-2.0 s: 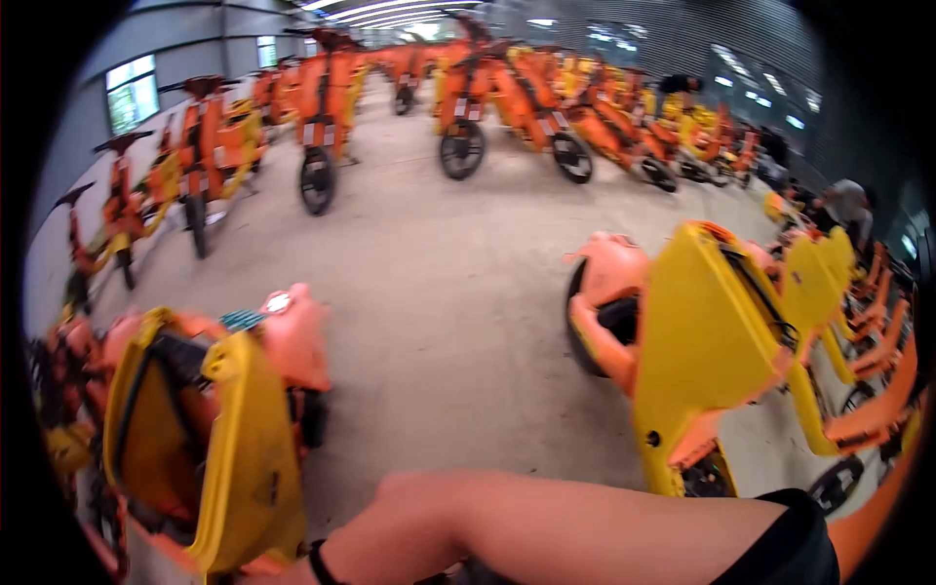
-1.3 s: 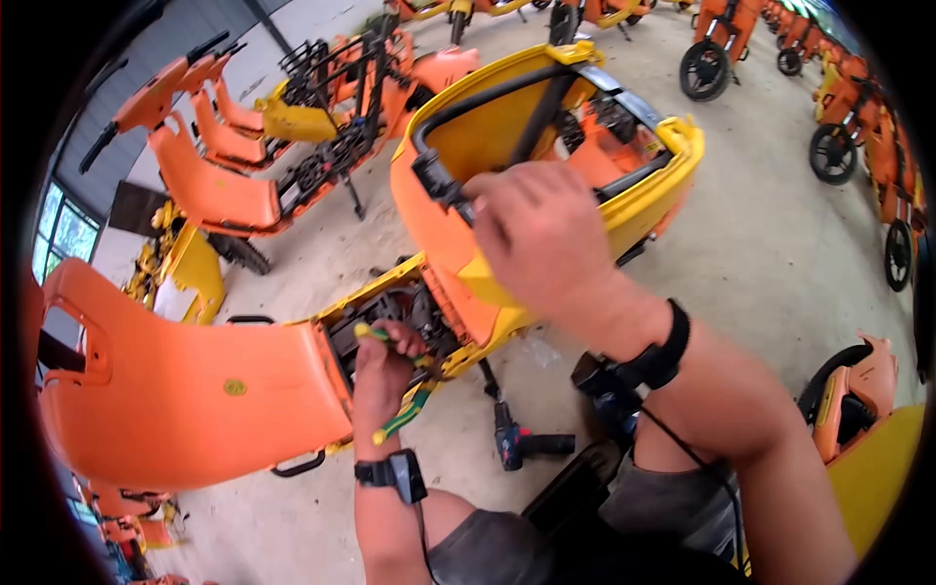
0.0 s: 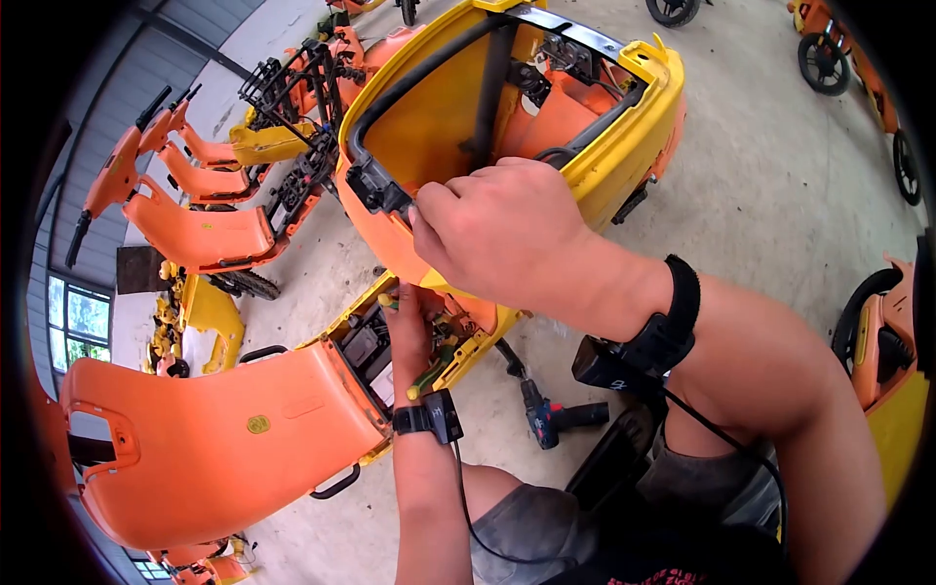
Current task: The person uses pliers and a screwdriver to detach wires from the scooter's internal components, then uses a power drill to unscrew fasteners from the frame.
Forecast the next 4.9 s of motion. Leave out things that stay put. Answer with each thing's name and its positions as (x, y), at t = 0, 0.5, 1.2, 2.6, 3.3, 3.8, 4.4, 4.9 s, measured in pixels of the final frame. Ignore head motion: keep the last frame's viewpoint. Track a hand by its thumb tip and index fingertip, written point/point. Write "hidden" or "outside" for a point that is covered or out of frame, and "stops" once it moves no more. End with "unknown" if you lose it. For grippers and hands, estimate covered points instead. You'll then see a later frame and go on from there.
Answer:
green and yellow pliers: (424, 351) (431, 354) (433, 343) (435, 346) (428, 292) (424, 283) (423, 282) (411, 305)
left hand: (407, 274)/(426, 287) (400, 275)/(421, 298) (414, 275)/(422, 281) (436, 253)/(439, 251) (447, 276)/(449, 286) (444, 266)/(448, 277) (451, 271)/(452, 272) (440, 288)/(446, 289)
right hand: (431, 211)/(465, 221) (442, 224)/(465, 221) (435, 222)/(461, 226) (428, 225)/(449, 221) (401, 416)/(395, 394) (431, 369)/(420, 355) (424, 338)/(420, 329) (425, 360)/(424, 351)

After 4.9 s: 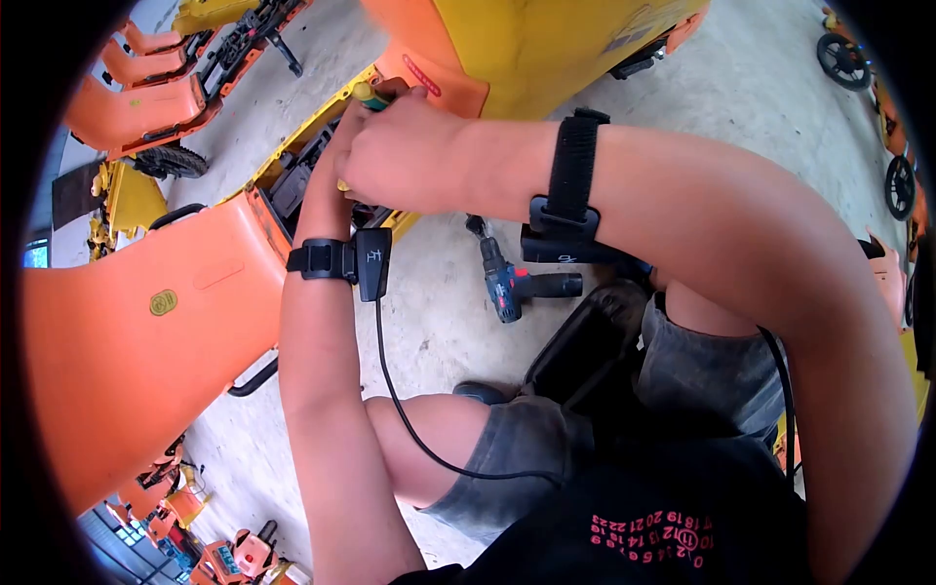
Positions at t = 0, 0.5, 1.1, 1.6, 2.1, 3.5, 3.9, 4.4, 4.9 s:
green and yellow pliers: (373, 102) (364, 194) (347, 213) (350, 196) (360, 160) (385, 185) (388, 180) (377, 203) (386, 193)
left hand: (415, 86)/(420, 92) (438, 100)/(436, 103) (282, 195)/(283, 173) (408, 205)/(393, 182) (406, 158)/(397, 129) (373, 180)/(381, 169) (375, 174)/(381, 166) (374, 183)/(381, 176) (392, 175)/(399, 168)
right hand: (385, 172)/(384, 162) (366, 189)/(346, 141) (361, 215)/(325, 181) (350, 204)/(312, 181) (361, 175)/(328, 155) (358, 120)/(340, 118) (351, 125)/(331, 120) (346, 168)/(330, 165) (355, 146)/(338, 144)

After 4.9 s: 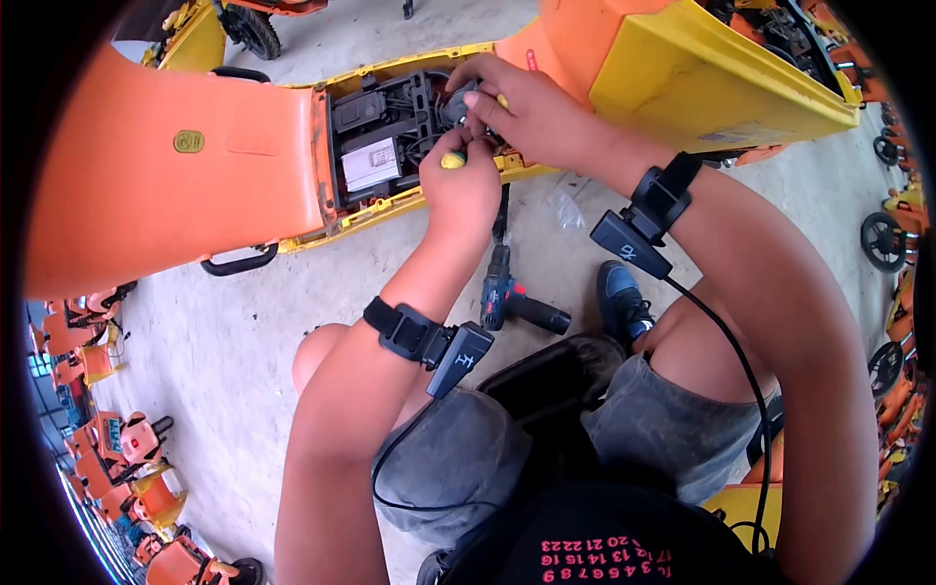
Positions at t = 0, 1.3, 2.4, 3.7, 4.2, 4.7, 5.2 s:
left hand: (477, 136)/(486, 134) (488, 134)/(493, 124) (481, 148)/(495, 98) (484, 149)/(491, 83) (503, 149)/(517, 84) (522, 135)/(517, 71) (511, 135)/(507, 69)
right hand: (474, 90)/(457, 81) (434, 85)/(452, 54) (437, 81)/(413, 60) (475, 70)/(461, 55) (495, 58)/(484, 51) (494, 58)/(477, 55) (486, 52)/(464, 50)

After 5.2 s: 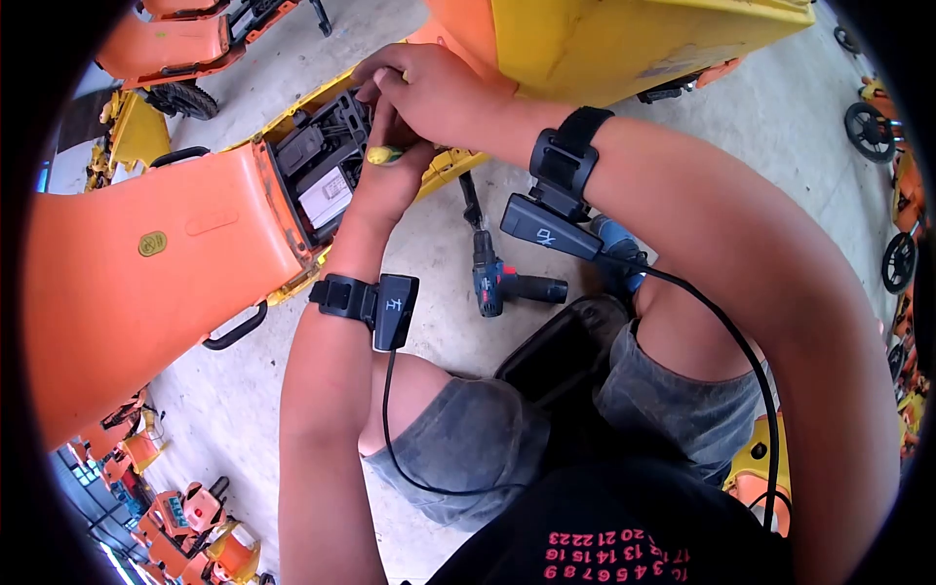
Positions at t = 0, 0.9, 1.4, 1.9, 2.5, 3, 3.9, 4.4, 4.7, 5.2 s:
green and yellow pliers: (390, 154) (376, 134) (351, 178) (259, 249) (377, 289) (424, 347) stops
blue cordless power drill: (497, 281) (497, 281) (497, 281) (497, 281) (497, 281) (497, 281) (497, 281) (505, 295) (195, 505) (231, 266)
left hand: (436, 139)/(410, 72) (419, 95)/(388, 74) (359, 176)/(361, 112) (286, 243)/(293, 209) (386, 292)/(383, 284) (448, 310)/(441, 304) (530, 284)/(532, 272) (531, 305)/(488, 283) (404, 475)/outside (500, 551)/outside
right hand: (378, 68)/(359, 72) (337, 97)/(326, 95) (326, 84)/(332, 90) (458, 148)/(459, 140) (459, 247)/(473, 226) (524, 355)/(549, 315) (587, 256)/(619, 227) (557, 219)/(593, 204) (387, 295)/(449, 368) (224, 25)/(237, 350)

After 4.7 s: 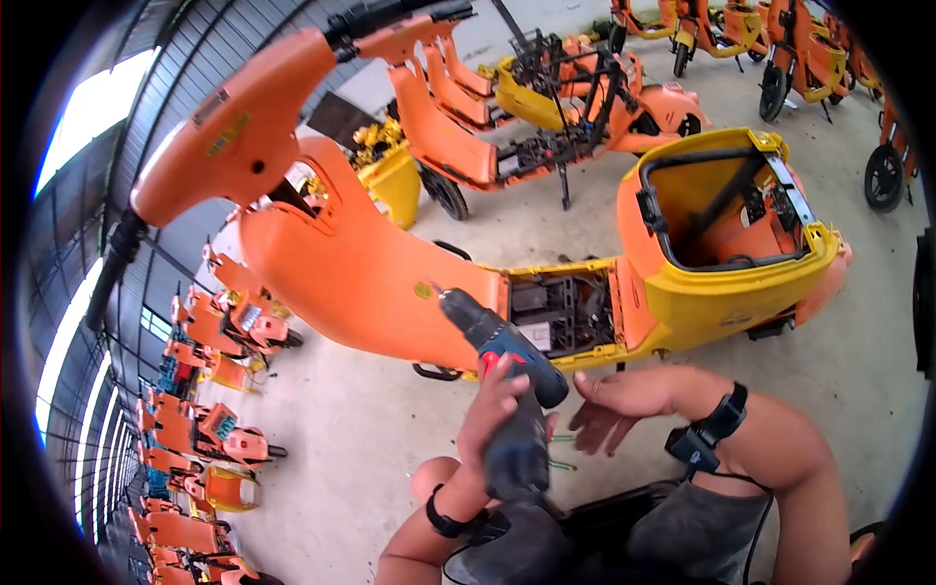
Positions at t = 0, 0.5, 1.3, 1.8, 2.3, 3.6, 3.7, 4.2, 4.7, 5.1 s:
blue cordless power drill: (512, 377) (578, 346) (556, 406) (541, 416) (611, 405) (616, 382) (603, 371) (558, 326) (509, 349) (508, 353)
long socket extension bit: hidden hidden hidden hidden hidden (598, 465) (568, 424) (395, 360) (346, 337) (341, 355)
short screwdriver bit: (436, 288) (460, 295) (505, 364) (503, 372) hidden hidden hidden (597, 461) stops
left hand: (553, 417)/(517, 399) (570, 438)/(556, 400) (543, 351)/(525, 350) (525, 356)/(513, 362) (576, 428)/(573, 425) (580, 453)/(575, 452) (554, 432)/(545, 436) (418, 313)/(436, 314) (399, 337)/(421, 334) (405, 350)/(430, 344)
right hand: (574, 374)/(571, 424) (592, 332)/(554, 357) (544, 410)/(550, 407) (535, 425)/(546, 425) (597, 425)/(610, 427) (624, 415)/(645, 361) (604, 397)/(627, 351) (561, 331)/(581, 279) (535, 343)/(561, 297) (543, 332)/(546, 306)

